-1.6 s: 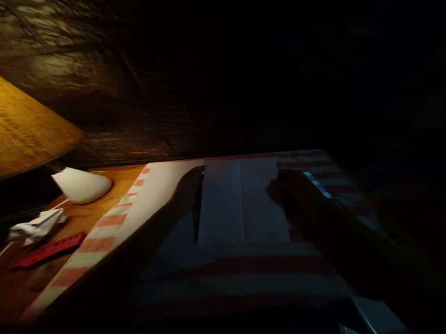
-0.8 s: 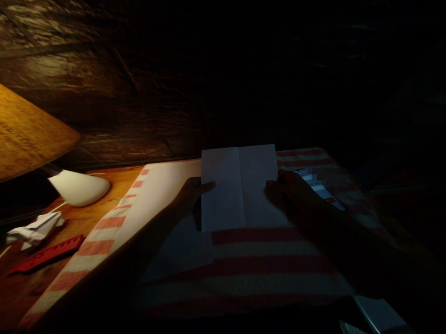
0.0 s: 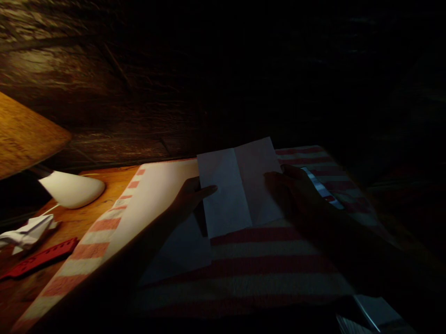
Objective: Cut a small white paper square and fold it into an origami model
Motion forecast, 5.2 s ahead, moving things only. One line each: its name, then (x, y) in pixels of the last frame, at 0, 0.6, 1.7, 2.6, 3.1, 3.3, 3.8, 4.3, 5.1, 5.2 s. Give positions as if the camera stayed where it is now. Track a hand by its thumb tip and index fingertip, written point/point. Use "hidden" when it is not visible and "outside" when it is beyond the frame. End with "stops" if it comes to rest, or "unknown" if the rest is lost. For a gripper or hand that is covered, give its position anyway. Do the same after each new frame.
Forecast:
creased white paper square: (242, 186) (248, 188) (240, 198) (240, 192) (241, 209) (241, 207) (242, 231) (241, 204) (250, 247) (248, 242)
left hand: (219, 188)/(217, 188) (224, 191)/(225, 184) (232, 194)/(233, 196) (228, 193)/(233, 185) (224, 188)/(230, 192) (234, 200)/(232, 192) (241, 206)/(227, 215) (227, 187)/(219, 206) (246, 213)/(234, 226) (246, 209)/(236, 222)
right hand: (269, 174)/(270, 174) (272, 175)/(256, 181) (252, 190)/(261, 196) (258, 187)/(256, 186) (260, 189)/(256, 187) (253, 190)/(255, 182) (241, 214)/(249, 217) (256, 185)/(265, 197) (244, 206)/(250, 216) (245, 204)/(251, 214)

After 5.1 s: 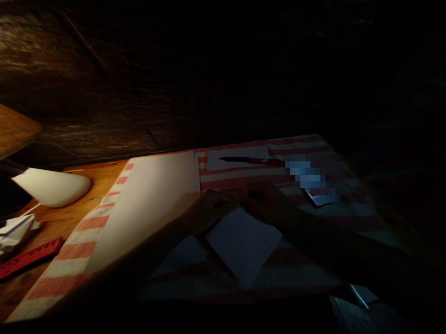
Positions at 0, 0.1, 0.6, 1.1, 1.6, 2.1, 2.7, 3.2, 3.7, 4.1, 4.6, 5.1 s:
creased white paper square: (244, 241) (242, 236) (246, 205) (244, 193) (238, 186) (239, 189) (241, 197) (242, 191) (233, 190) (225, 193) (236, 196) (235, 195)
left hand: (240, 206)/(227, 220) (240, 202)/(230, 216) (226, 186)/(218, 198) (230, 192)/(226, 197) (224, 188)/(221, 192) (225, 188)/(220, 194) (228, 192)/(224, 198) (231, 195)/(232, 195) (218, 182)/(219, 180) (210, 173)/(210, 173) (219, 202)/(233, 201) (209, 227)/(229, 220)
right hand: (237, 199)/(245, 209) (239, 198)/(246, 208) (253, 172)/(262, 183) (256, 170)/(265, 179) (259, 176)/(255, 153) (260, 179)/(249, 167) (256, 179)/(250, 172) (252, 175)/(254, 165) (250, 183)/(250, 171) (247, 196)/(246, 172) (260, 197)/(243, 190) (252, 206)/(249, 201)

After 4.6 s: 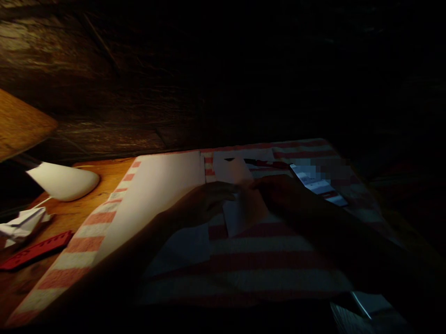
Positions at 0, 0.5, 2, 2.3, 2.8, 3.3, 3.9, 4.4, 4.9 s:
left hand: (223, 203)/(238, 202) (214, 227)/(233, 221) (214, 230)/(225, 233) (213, 228)/(224, 232) (219, 221)/(233, 213) (220, 227)/(232, 227) (219, 230)/(236, 220) stops
right hand: (265, 199)/(248, 191) (256, 208)/(254, 202) (240, 192)/(249, 193) (239, 192)/(251, 194) (239, 193)/(250, 194) (237, 194)/(249, 193) (253, 193)/(252, 194) (256, 194)/(255, 193) (257, 191)/(258, 192)

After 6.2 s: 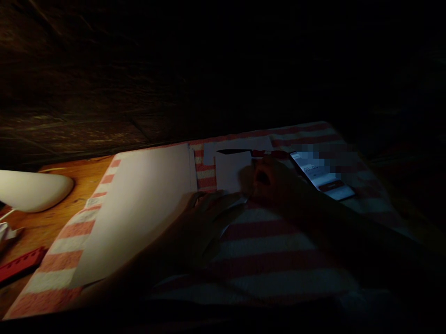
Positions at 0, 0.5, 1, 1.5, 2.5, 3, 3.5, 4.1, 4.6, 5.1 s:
creased white paper square: (231, 184) (230, 184) (229, 184) (229, 184) (230, 187) (231, 188) (228, 192) (233, 192) (234, 196) (233, 199)
left hand: (219, 234)/(246, 206) (218, 233)/(246, 206) (218, 231)/(238, 218) (210, 236)/(221, 236) (203, 240)/(223, 240) (207, 242)/(219, 240) (202, 212)/(219, 183) (206, 213)/(226, 194) (210, 211)/(229, 202) (219, 218)/(231, 213)
right hand: (259, 182)/(259, 184) (245, 198)/(250, 178) (254, 185)/(251, 174) (248, 190)/(249, 176) (257, 182)/(244, 162) (258, 182)/(246, 168) (241, 206)/(232, 179) (258, 200)/(248, 207) (268, 201)/(255, 213) (256, 204)/(251, 207)

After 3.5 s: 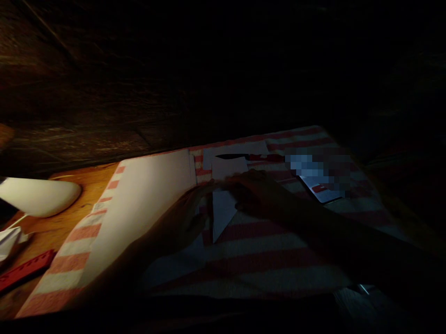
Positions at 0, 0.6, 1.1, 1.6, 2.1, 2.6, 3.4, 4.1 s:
left hand: (202, 215)/(217, 186) (205, 215)/(224, 197) (210, 213)/(227, 205) (218, 219)/(230, 215) (215, 216)/(228, 212) (221, 226)/(222, 225) (216, 230)/(230, 215) (206, 228)/(224, 224)
right hand: (238, 208)/(230, 182) (255, 202)/(245, 209) (264, 203)/(251, 214) (252, 206)/(248, 208) (251, 223)/(240, 224) (256, 234)/(238, 213) (262, 207)/(258, 207) (255, 192)/(256, 194)

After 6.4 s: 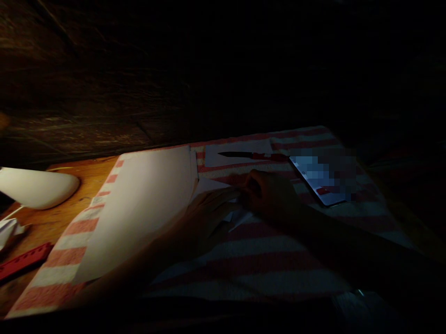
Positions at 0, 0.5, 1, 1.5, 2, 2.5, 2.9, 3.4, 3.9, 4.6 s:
creased white paper square: (227, 199) (228, 200) (230, 200) (236, 202) (242, 202) (243, 201) (244, 201) (243, 200) (242, 200) (222, 194)
right hand: (245, 192)/(248, 190) (244, 191)/(248, 189) (245, 189)/(247, 188) (252, 189)/(253, 187) (266, 192)/(269, 195) (276, 192)/(274, 197) (275, 194)/(275, 198) (276, 194)/(276, 197) (276, 193)/(279, 194) (236, 218)/(239, 188)

